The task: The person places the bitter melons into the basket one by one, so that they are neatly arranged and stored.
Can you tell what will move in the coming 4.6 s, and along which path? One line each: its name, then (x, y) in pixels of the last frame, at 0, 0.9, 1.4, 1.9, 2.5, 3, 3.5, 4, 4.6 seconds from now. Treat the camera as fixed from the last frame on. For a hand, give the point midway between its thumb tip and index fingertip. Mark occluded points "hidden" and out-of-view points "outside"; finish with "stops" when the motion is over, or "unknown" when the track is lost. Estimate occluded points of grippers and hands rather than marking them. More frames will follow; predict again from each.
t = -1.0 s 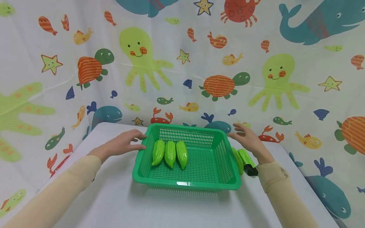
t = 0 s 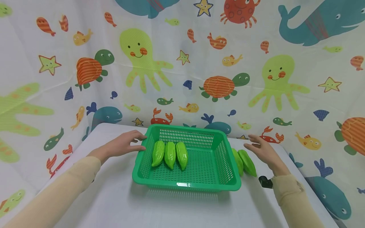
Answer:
green bitter melon: (247, 162) (247, 162) (247, 162) (247, 163) (247, 163) (250, 160) (250, 155) (248, 145) (238, 138)
right hand: (244, 140) (245, 156) (242, 159) (240, 159) (239, 161) (244, 156) (246, 149) (245, 139) (235, 132)

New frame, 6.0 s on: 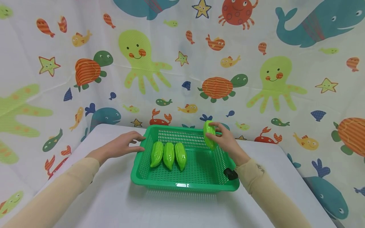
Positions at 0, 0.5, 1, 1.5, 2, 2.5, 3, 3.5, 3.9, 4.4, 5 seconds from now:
green bitter melon: (210, 135) (204, 142) (200, 145) (199, 149) (195, 156) (194, 156) stops
right hand: (204, 129) (198, 137) (195, 140) (192, 144) (188, 151) (186, 152) (186, 152) (185, 153) (185, 153) (189, 149) (198, 140)

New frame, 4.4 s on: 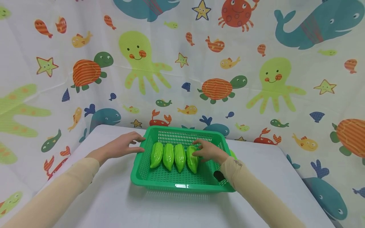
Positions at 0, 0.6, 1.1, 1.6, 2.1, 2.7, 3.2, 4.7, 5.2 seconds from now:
green bitter melon: (234, 156) (234, 156) (234, 156) (234, 156) (234, 156) (234, 156) (234, 156) (237, 164) (238, 164)
right hand: (189, 150) (198, 141) (212, 134) (224, 134) (230, 140) (231, 149) (231, 154) (229, 159) (229, 159)

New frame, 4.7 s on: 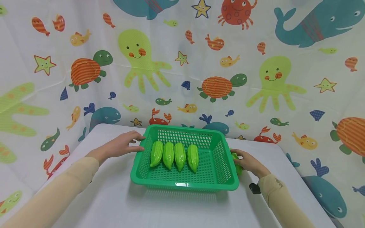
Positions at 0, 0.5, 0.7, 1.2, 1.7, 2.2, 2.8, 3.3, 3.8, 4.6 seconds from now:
green bitter melon: (237, 163) (237, 163) (237, 161) (241, 152) (241, 142) (238, 137) (234, 135) (228, 136) (221, 136) (212, 140)
right hand: (228, 157) (229, 157) (230, 156) (235, 147) (236, 136) (234, 131) (229, 129) (223, 128) (216, 129) (206, 134)

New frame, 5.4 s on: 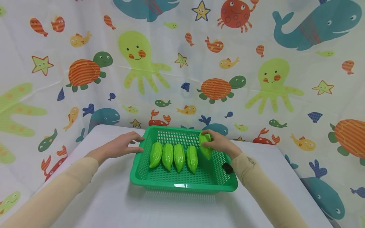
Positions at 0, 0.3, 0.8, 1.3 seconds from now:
green bitter melon: (206, 146) (204, 151) (203, 154) (203, 159)
right hand: (198, 139) (198, 144) (197, 148) (195, 154)

